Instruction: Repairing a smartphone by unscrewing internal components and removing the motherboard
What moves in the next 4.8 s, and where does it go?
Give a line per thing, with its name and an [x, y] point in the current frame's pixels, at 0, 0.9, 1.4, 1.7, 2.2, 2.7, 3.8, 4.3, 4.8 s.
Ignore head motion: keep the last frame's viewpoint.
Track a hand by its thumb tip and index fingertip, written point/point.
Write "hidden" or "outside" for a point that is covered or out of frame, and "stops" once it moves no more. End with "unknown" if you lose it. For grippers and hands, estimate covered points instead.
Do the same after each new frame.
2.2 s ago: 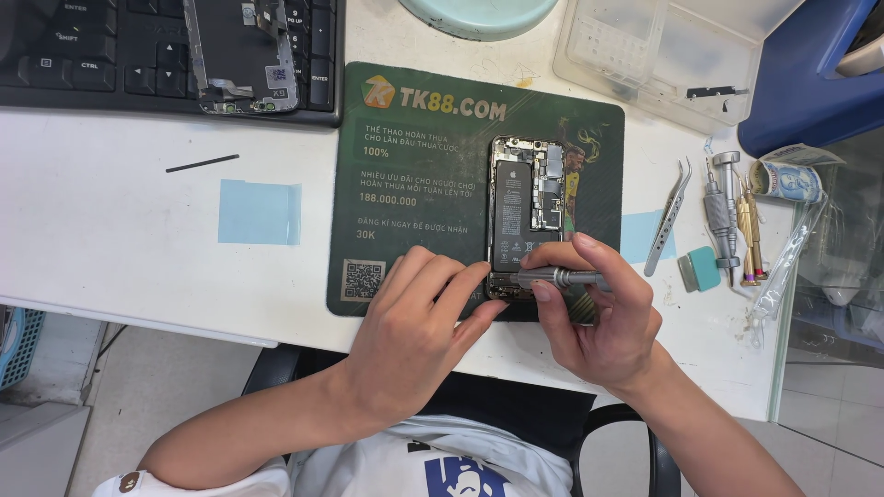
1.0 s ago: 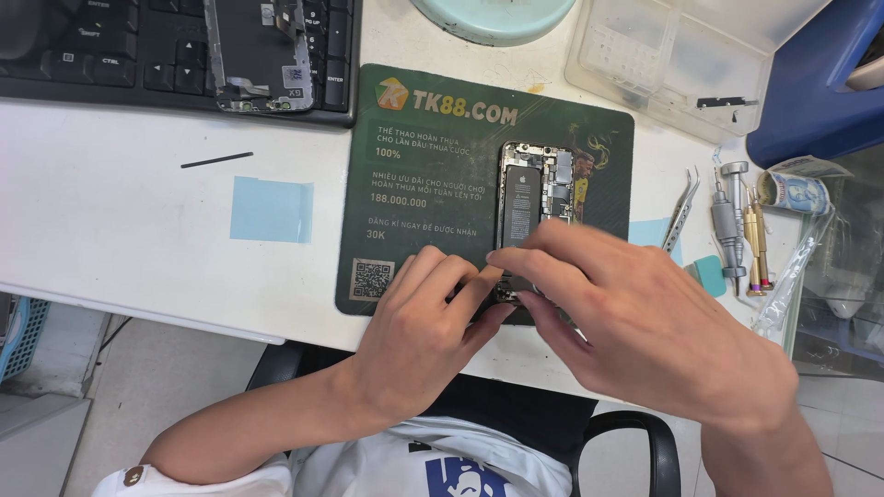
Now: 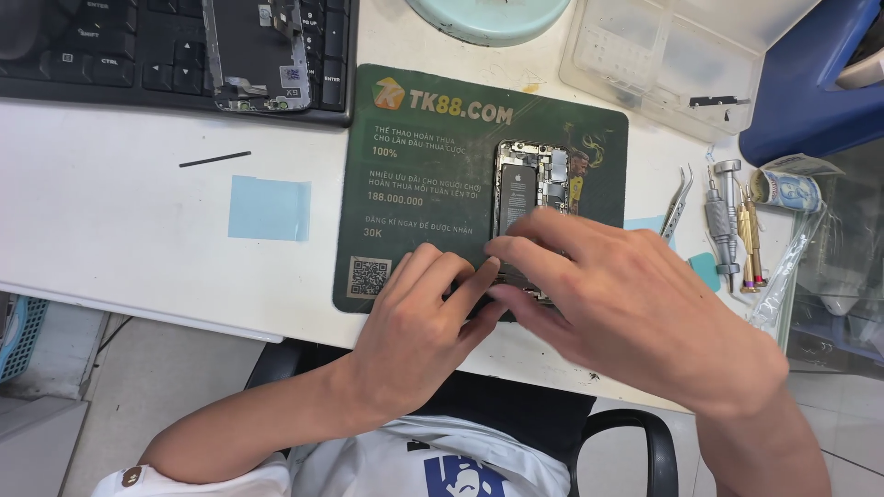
silver precision screwdriver: hidden hidden [723, 9] [706, 3] [748, 22] [657, 230] [561, 249] stops
left hand: [507, 294]/[492, 269] [506, 294]/[499, 263] [506, 302]/[499, 266] [505, 302]/[499, 266] [503, 303]/[500, 266] [512, 305]/[505, 276] [505, 297]/[498, 298] stops
right hand: [510, 283]/[515, 270] [508, 286]/[489, 246] outside outside outside [654, 217]/[684, 180] [553, 232]/[580, 185] stops

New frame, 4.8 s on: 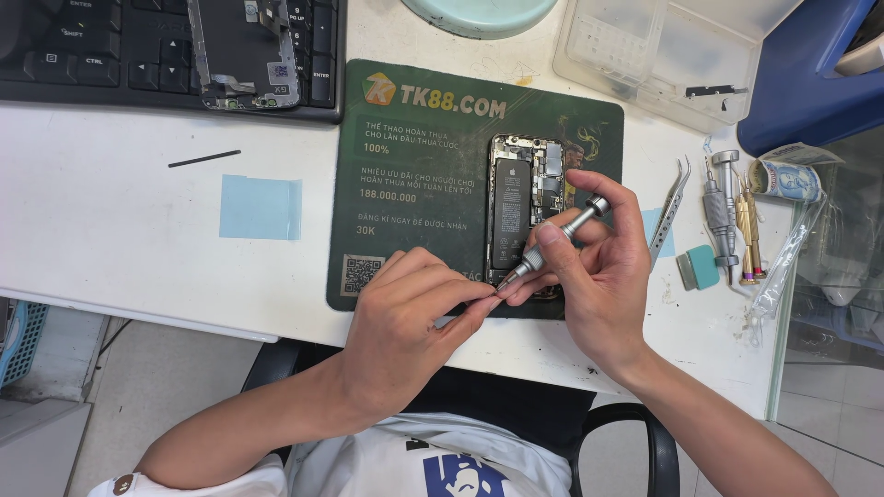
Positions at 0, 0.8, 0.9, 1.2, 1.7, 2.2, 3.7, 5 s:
silver precision screwdriver: [550, 247] [547, 249] [548, 249] [581, 252] [560, 278] [550, 282] [561, 248] [563, 254]
left hand: [495, 294]/[486, 294] [495, 295]/[489, 291] [495, 294]/[489, 290] [502, 303]/[493, 263] [498, 293]/[492, 259] [497, 293]/[492, 259] [492, 285]/[489, 287] [496, 293]/[493, 270]
right hand: [544, 228]/[570, 181] [542, 232]/[567, 185] [541, 232]/[567, 184] [567, 246]/[619, 199] [537, 277]/[589, 240] [525, 286]/[569, 252] [553, 237]/[593, 189] [553, 246]/[595, 200]

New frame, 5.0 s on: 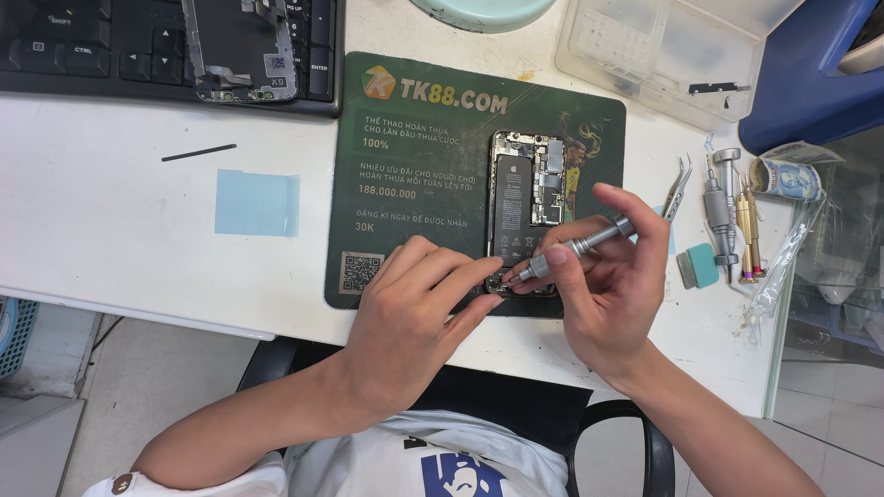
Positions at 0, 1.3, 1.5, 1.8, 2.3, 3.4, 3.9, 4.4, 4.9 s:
silver precision screwdriver: [566, 253] hidden hidden hidden hidden [550, 315] [550, 312] [545, 310] [820, 71]
left hand: [498, 292]/[495, 269] [493, 285]/[492, 269] [493, 287]/[492, 269] [490, 284]/[485, 274] [489, 283]/[485, 274] [504, 291]/[499, 292] [508, 299]/[504, 294] [501, 295]/[499, 297] [494, 299]/[504, 290]
right hand: [557, 245]/[599, 199] [540, 300]/[508, 303] [500, 301]/[524, 304] [502, 287]/[510, 286] [502, 295]/[505, 273] [533, 293]/[527, 285] [556, 287]/[522, 285] [545, 296]/[517, 286] outside/[846, 26]

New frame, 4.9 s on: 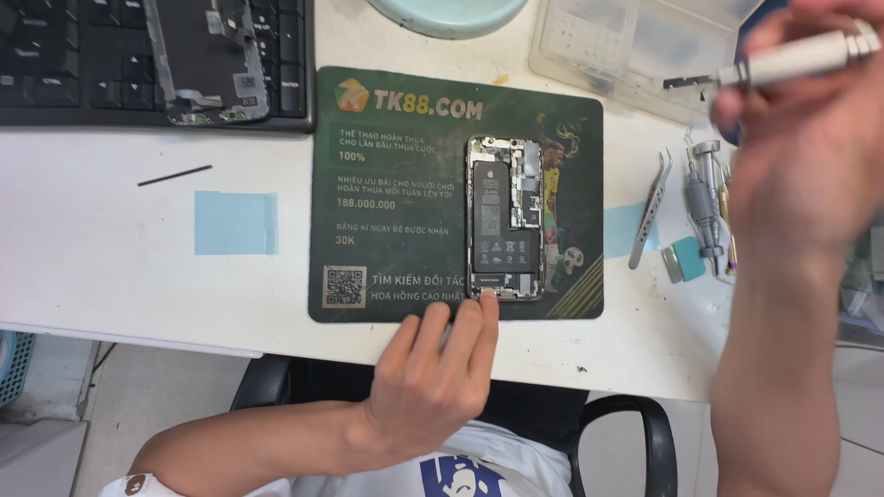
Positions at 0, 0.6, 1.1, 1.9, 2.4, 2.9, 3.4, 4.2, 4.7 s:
silver precision screwdriver: [785, 62] outside outside [630, 210] [628, 209] [623, 250] [571, 276] [680, 222] [562, 253]
left hand: [475, 305]/[486, 296] [461, 302]/[484, 293] [461, 303]/[483, 294] [471, 296]/[485, 291] [481, 292]/[485, 292] [500, 300]/[484, 293] stops
right hand: [870, 19]/[808, 16] outside outside [616, 192]/[659, 157] [611, 192]/[656, 157] [607, 249]/[666, 203] [557, 282]/[606, 231] [652, 208]/[737, 159] [545, 258]/[595, 183]

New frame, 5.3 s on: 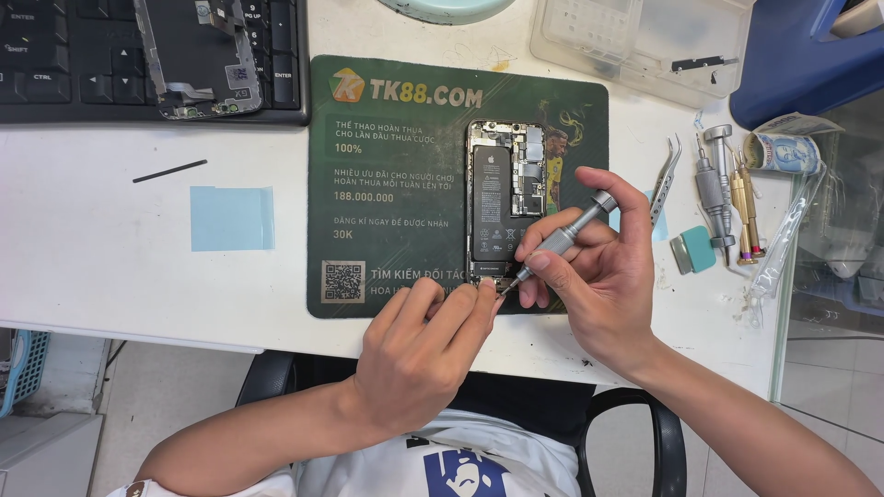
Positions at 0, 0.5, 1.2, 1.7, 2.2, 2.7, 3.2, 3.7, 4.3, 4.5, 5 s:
silver precision screwdriver: [555, 244] [555, 244] [559, 245] [580, 247] [570, 253] [567, 259] [558, 261] [523, 292] [517, 288] stops
left hand: [496, 290]/[485, 286] [496, 291]/[486, 285] [494, 294]/[487, 285] [471, 294]/[478, 287] [453, 282]/[475, 281] [462, 284]/[478, 281] [461, 284]/[478, 282] [467, 287]/[477, 280] stops
right hand: [535, 252]/[580, 182] [531, 253]/[576, 182] [539, 252]/[585, 182] [551, 256]/[616, 200] [542, 261]/[603, 209] [541, 270]/[599, 222] [527, 273]/[581, 229] [527, 311]/[527, 293] [534, 304]/[527, 283] [512, 312]/[522, 288] [515, 310]/[521, 291]

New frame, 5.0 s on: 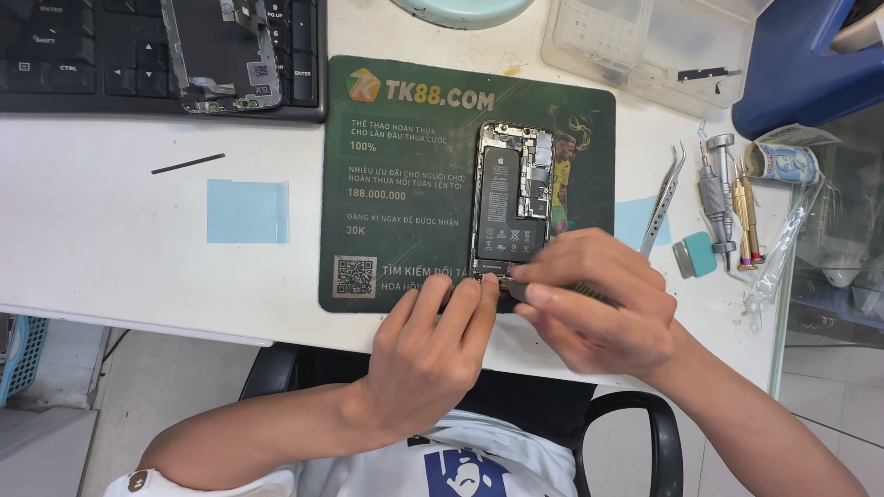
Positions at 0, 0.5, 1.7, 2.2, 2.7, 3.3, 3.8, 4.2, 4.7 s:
silver precision screwdriver: [522, 290] [531, 280] outside [647, 193] [636, 193] [633, 193] [641, 202] [642, 203] [546, 264]
left hand: [479, 282]/[485, 283] [465, 307]/[490, 275] [505, 300]/[494, 281] [503, 301]/[491, 283] [505, 301]/[493, 283] [504, 299]/[493, 284] [504, 299]/[493, 284] [512, 307]/[494, 280] [498, 299]/[483, 299]
right hand: [524, 307]/[531, 288] [520, 302]/[544, 265] outside [636, 176]/[691, 133] [623, 179]/[673, 140] [622, 179]/[672, 138] [626, 195]/[676, 153] [632, 196]/[684, 155] [529, 277]/[568, 234]

